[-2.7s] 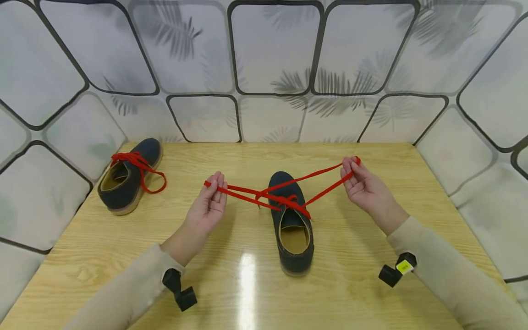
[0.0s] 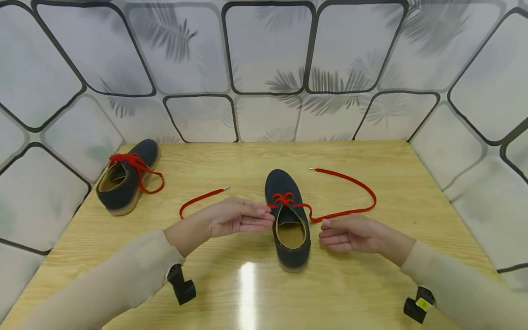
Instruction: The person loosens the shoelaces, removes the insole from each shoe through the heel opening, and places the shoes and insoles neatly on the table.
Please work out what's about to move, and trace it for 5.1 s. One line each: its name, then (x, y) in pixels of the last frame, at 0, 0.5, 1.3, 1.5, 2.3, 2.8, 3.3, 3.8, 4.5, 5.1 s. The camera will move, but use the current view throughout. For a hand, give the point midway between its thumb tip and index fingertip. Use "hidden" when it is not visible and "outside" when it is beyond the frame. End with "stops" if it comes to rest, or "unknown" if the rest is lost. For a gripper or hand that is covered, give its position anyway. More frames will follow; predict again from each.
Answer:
tan insole: (290, 236) (290, 236) (290, 236) (290, 236) (294, 234) (293, 239) (293, 236) (290, 227) (285, 221) (277, 230)
left hand: (266, 212) (282, 214) (297, 224) (301, 227) (286, 229) (288, 236) (285, 245) (286, 225) (279, 216) (270, 230)
right hand: (322, 224) (303, 230) (307, 232) (308, 232) (306, 234) (303, 236) (303, 236) (303, 233) stops

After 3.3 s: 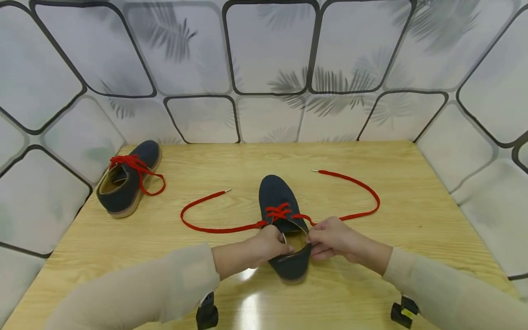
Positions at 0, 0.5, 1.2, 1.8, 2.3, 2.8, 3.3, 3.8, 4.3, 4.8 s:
navy shoe with red laces: (284, 226) (288, 219) (287, 216) (284, 219) (284, 220) (283, 220) (284, 220) (282, 220) (281, 222) (280, 218)
tan insole: (295, 242) (292, 232) (287, 227) (279, 236) (280, 242) (282, 241) (282, 237) (285, 232) (288, 228) (284, 230)
left hand: (287, 250) (288, 229) (281, 220) (272, 235) (276, 246) (281, 260) (281, 251) (287, 240) (284, 224) (289, 238)
right hand: (306, 240) (306, 237) (303, 235) (302, 237) (302, 236) (301, 236) (304, 235) (300, 231) (299, 229) (301, 227)

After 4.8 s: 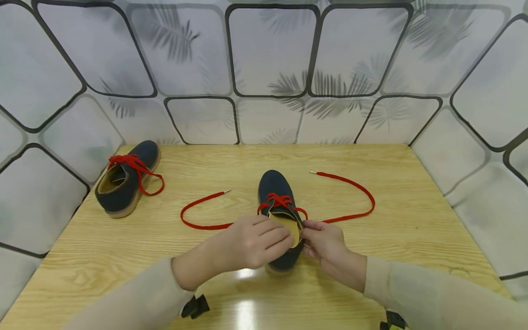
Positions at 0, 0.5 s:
tan insole: (285, 229) (275, 236)
left hand: (290, 237) (279, 255)

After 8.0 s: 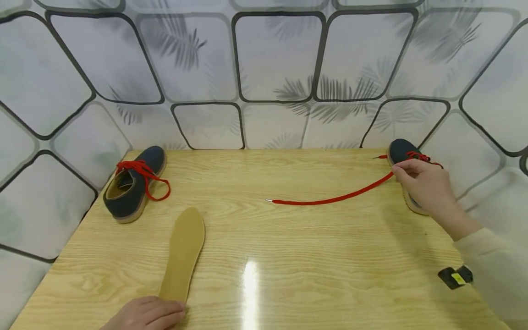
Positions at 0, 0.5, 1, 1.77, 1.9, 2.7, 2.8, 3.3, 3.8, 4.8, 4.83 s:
navy shoe with red laces: (134, 184) (134, 184) (134, 184) (134, 184) (134, 184) (134, 184) (134, 184) (136, 183) (152, 181) (184, 182) (184, 182)
tan insole: (182, 264) (175, 274) stops
left hand: (180, 325) (176, 299) (163, 269) (134, 218) (127, 207) (96, 191) (101, 192) (113, 194) (135, 190) (172, 190) (173, 189)
right hand: (391, 170) (358, 180) (327, 184) (279, 178) (267, 177) (221, 180) (217, 182) (195, 188) stops

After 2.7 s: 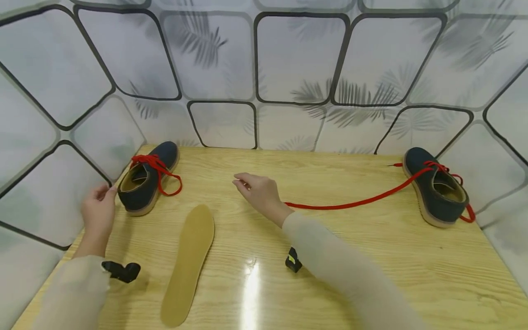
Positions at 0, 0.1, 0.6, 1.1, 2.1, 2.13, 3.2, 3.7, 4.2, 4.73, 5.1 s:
navy shoe with red laces: (148, 178) (148, 178) (151, 177) (166, 176) (198, 179) (198, 180) (214, 178) (219, 178) (230, 182) (241, 184) (251, 185)
left hand: (112, 184) (116, 185) (128, 187) (149, 185) (185, 186) (186, 186) (205, 183) (209, 184) (220, 187) (229, 189) (239, 190)
right hand: (234, 179) (230, 181) (208, 186) (204, 182) (206, 182) (207, 182) (228, 180) (232, 182) (242, 186) (253, 188) (263, 189)

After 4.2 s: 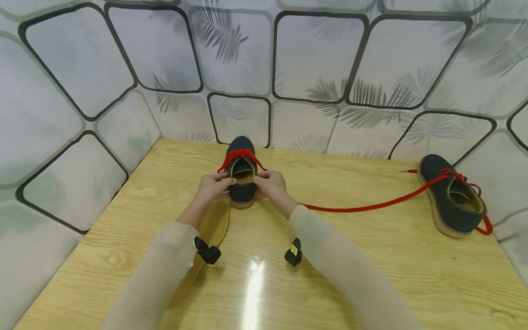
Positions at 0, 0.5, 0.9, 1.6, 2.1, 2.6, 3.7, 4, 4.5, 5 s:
navy shoe with red laces: (242, 171) (252, 174) (261, 176) (270, 180) (274, 182) (275, 184) (291, 197) (296, 206) (304, 217) (310, 230)
left hand: (232, 177) (240, 180) (250, 181) (260, 185) (264, 188) (265, 188) (280, 205) (284, 214) (292, 226) (296, 240)
right hand: (253, 177) (263, 180) (273, 182) (282, 187) (286, 191) (288, 192) (305, 208) (311, 217) (319, 229) (324, 244)

